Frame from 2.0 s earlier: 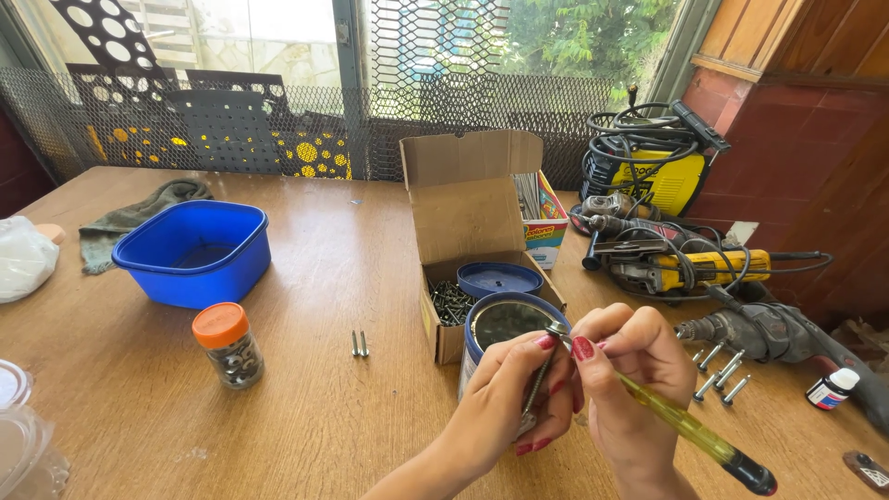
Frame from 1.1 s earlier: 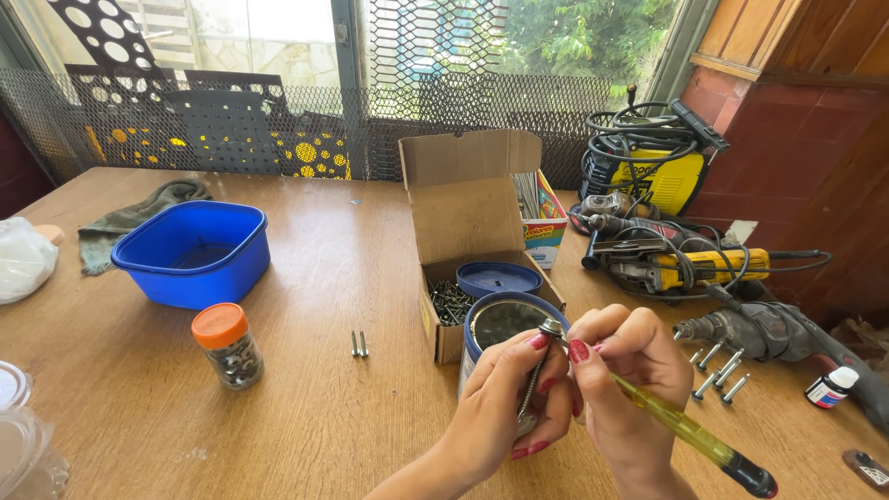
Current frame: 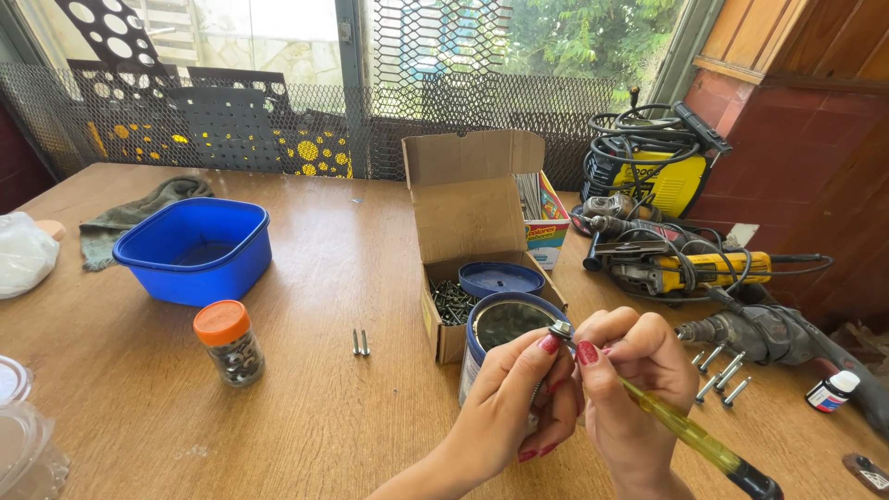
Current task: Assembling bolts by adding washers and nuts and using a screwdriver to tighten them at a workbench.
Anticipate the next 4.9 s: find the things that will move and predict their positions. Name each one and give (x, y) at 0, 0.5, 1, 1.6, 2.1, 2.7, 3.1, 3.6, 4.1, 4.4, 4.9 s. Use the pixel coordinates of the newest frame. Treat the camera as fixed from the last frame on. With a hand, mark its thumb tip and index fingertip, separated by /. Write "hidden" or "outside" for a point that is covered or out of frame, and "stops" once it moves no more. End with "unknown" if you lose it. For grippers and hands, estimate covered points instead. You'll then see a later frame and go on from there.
left hand: (555, 337)/(548, 387) (553, 338)/(554, 396) (561, 351)/(563, 395) (559, 343)/(531, 382) (543, 338)/(543, 401) (548, 340)/(551, 406) (549, 341)/(538, 399) (546, 341)/(531, 396) (548, 340)/(556, 408) (557, 343)/(564, 407) (540, 337)/(528, 398)

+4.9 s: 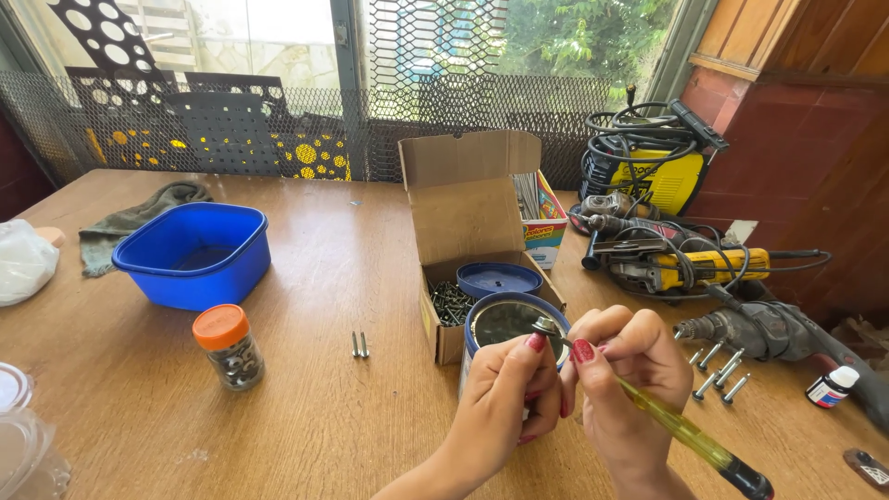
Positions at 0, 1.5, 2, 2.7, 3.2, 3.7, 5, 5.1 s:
yellow-handled screwdriver: (664, 414) (662, 418) (664, 413) (647, 383) (651, 385) (649, 379) stops
left hand: (535, 336)/(524, 396) (546, 341)/(532, 398) (546, 336)/(535, 395) (546, 345)/(526, 398) (559, 347)/(543, 402) (527, 330)/(518, 387) stops
right hand: (584, 350)/(612, 364) (584, 352)/(613, 367) (585, 350)/(612, 361) (576, 337)/(593, 336) (573, 340)/(593, 338) (580, 337)/(590, 338) (580, 337)/(584, 350) (579, 336)/(586, 350)

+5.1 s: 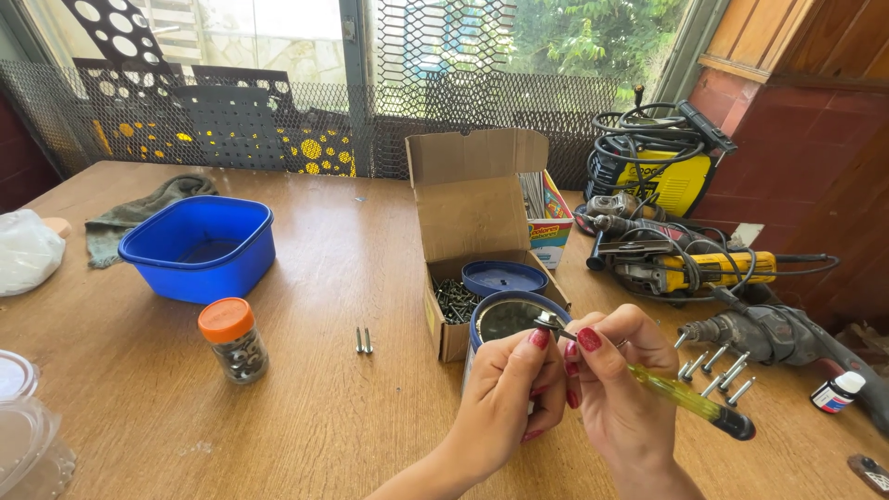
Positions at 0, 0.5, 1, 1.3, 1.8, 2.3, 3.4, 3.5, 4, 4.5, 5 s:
left hand: (537, 333)/(525, 392) (543, 331)/(529, 388) (537, 324)/(523, 385) (537, 329)/(528, 387) (539, 327)/(527, 386) (531, 328)/(530, 390) (554, 341)/(542, 398) (555, 341)/(538, 399) (541, 330)/(524, 385) stops

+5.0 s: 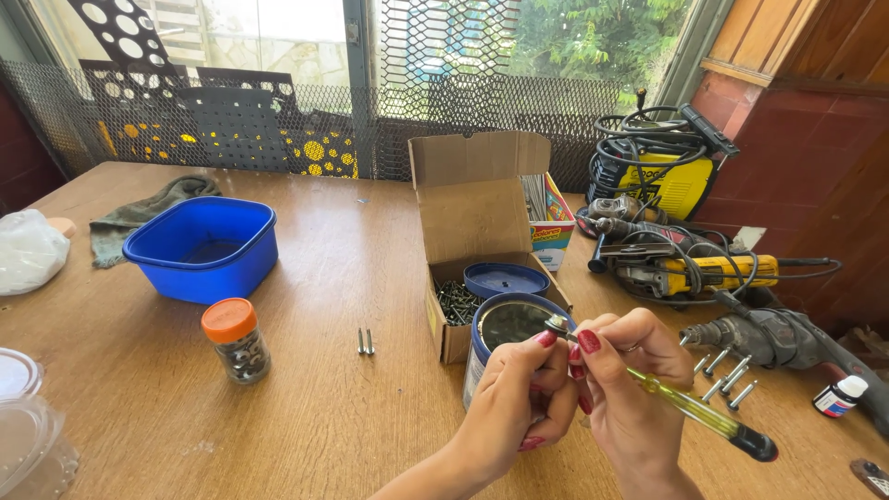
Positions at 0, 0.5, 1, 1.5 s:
left hand: (548, 336)/(529, 392) (550, 335)/(529, 392) (546, 335)/(525, 390) (559, 339)/(559, 395)

